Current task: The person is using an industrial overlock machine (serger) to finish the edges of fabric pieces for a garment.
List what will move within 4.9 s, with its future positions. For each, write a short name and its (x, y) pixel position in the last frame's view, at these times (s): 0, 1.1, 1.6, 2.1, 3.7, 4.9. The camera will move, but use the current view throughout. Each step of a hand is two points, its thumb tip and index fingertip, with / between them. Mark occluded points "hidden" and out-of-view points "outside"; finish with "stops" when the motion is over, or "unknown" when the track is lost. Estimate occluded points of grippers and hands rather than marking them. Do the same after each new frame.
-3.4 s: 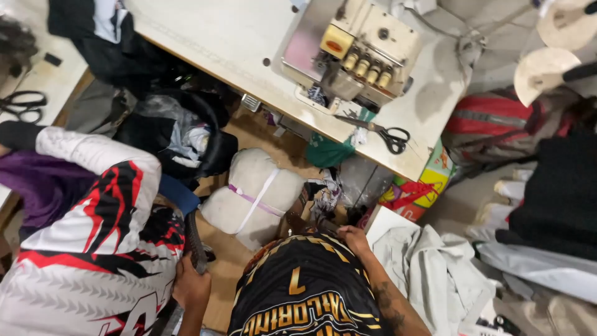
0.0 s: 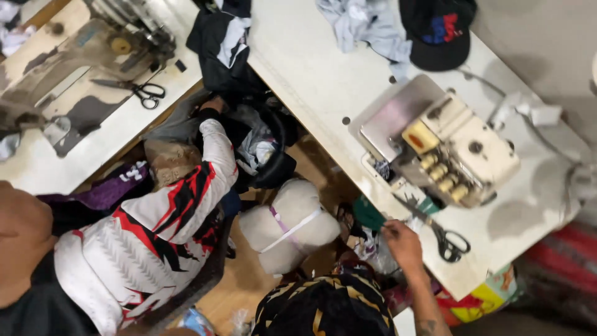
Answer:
purple and white fabric strip: hidden hidden (257, 50) (257, 50) (308, 62) (254, 163)
left hand: (186, 320)/(187, 325) (305, 222)/(306, 225) (313, 219)/(308, 223) (320, 195)/(317, 197) (327, 39)/outside (243, 152)/(246, 155)
right hand: (384, 229)/(384, 226) (362, 196)/(366, 192) stops

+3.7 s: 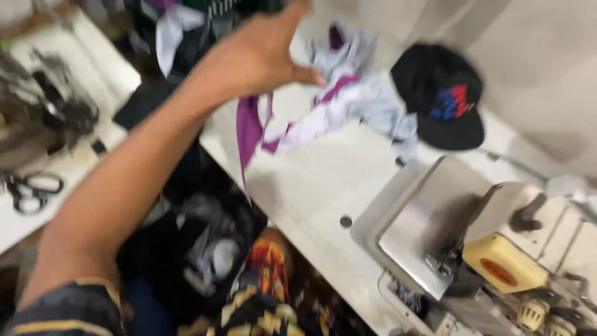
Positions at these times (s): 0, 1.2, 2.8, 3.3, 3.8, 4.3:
pale blue and black fabric: (364, 89) (364, 89) (347, 69) (329, 90) (323, 123) (317, 165)
purple and white fabric strip: (294, 126) (182, 331) (299, 329) stops
left hand: (333, 84)/(321, 13) outside (388, 116)/(388, 110) outside unknown

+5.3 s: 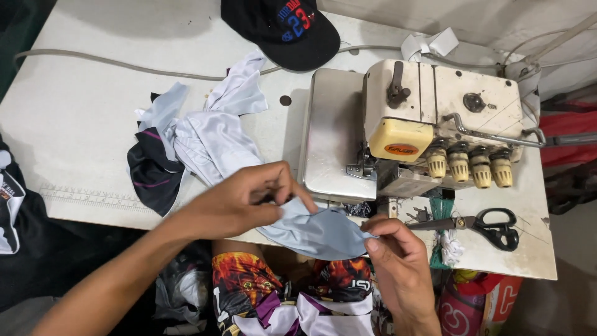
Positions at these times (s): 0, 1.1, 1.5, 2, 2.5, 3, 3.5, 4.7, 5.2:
pale blue and black fabric: (224, 154) (212, 159) (227, 165) (233, 155) (242, 146) (241, 146) (236, 145) (238, 151) (241, 149)
left hand: (287, 216)/(285, 207) (299, 230)/(299, 205) (327, 240)/(313, 223) (358, 180)/(354, 178) (360, 163)/(354, 150) (361, 164)/(363, 154) (363, 161)/(359, 157) (366, 204)/(374, 193) (363, 203)/(371, 194)
right hand: (368, 243)/(368, 237) (317, 232)/(316, 226) (335, 229)/(337, 223) (370, 201)/(386, 188) (376, 183)/(388, 183) (377, 192)/(380, 200) (367, 201)/(374, 206) (381, 217)/(388, 195) (382, 202)/(377, 190)

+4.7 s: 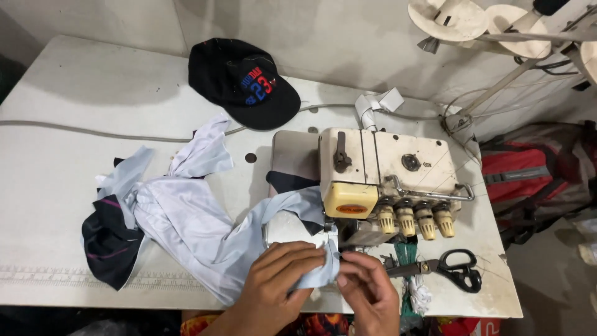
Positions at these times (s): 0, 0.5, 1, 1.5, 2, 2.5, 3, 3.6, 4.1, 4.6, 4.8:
pale blue and black fabric: (191, 224) (190, 227) (197, 226) (191, 223) (191, 217) (192, 217) (189, 213) (191, 213) (183, 214) (181, 212) (182, 208)
left hand: (318, 270)/(323, 259) (314, 271)/(321, 260) (319, 270)/(327, 240) (304, 254)/(314, 249) (308, 249)/(319, 243) (304, 244)/(319, 236) (305, 247)/(319, 236) (311, 253)/(319, 250) (306, 253)/(319, 252) (300, 243)/(312, 237) (298, 224)/(313, 221)
right hand: (338, 278)/(344, 254) (332, 268)/(325, 257) (341, 269)/(335, 262) (331, 281)/(324, 273) (328, 266)/(326, 259) (323, 260)/(323, 255) (327, 254)/(326, 249) (343, 277)/(334, 277) (335, 257)/(334, 250) (327, 261)/(328, 258) (329, 259)/(328, 260)

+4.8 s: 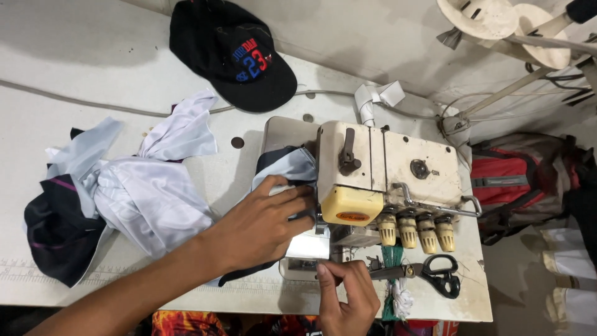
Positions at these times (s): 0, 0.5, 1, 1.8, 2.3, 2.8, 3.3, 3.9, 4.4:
black-handled tailor scissors: (415, 271) (408, 279) (391, 288) (337, 256) (345, 310) outside outside outside outside
pale blue and black fabric: (154, 201) (141, 205) (138, 224) (147, 219) (157, 208) (154, 226) (135, 236) (138, 243) (140, 245)
left hand: (288, 226)/(306, 225) (273, 186)/(285, 178) (262, 260)/(271, 253) (290, 283)/(294, 282) (270, 291)/(242, 281) (194, 316)/(187, 319) outside/(200, 300) outside/(226, 316) outside/(217, 316)
right hand: (320, 268)/(319, 268) (386, 281)/(397, 261) (387, 283)/(378, 273) (323, 268)/(336, 255) (334, 317)/(328, 309) outside outside/(280, 333) outside/(265, 334) outside

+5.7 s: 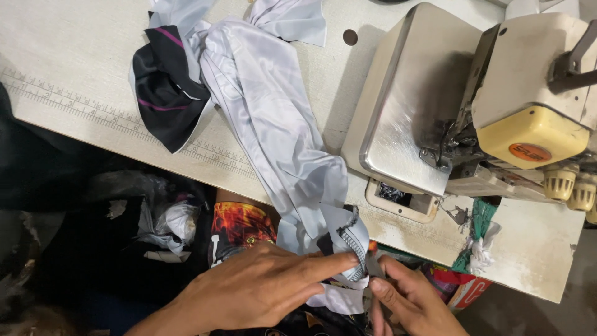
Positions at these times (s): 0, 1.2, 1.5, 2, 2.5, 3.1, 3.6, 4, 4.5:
black-handled tailor scissors: (377, 275) (383, 282) (353, 273) (329, 265) (395, 263) (515, 235) (524, 235) stops
pale blue and black fabric: (271, 121) (271, 118) (279, 115) (294, 124) (286, 110) (245, 65) stops
purple and white fabric strip: (336, 301) (336, 301) (336, 301) (336, 301) (336, 301) (351, 295) outside outside outside
left hand: (322, 293)/(350, 251) (267, 204)/(275, 198) (271, 230)/(279, 223) (314, 284)/(325, 285) (316, 241)/(332, 214) (358, 295)/(363, 287) (400, 308)/(391, 321) (337, 313)/(337, 296) (397, 325)/(388, 305)
right hand: (370, 277)/(353, 274) (371, 287)/(369, 284) (340, 280)/(339, 273) (318, 274)/(320, 256) (390, 267)/(387, 253) (484, 219)/(478, 205) (381, 328)/(379, 297) outside (396, 311)/(410, 277)

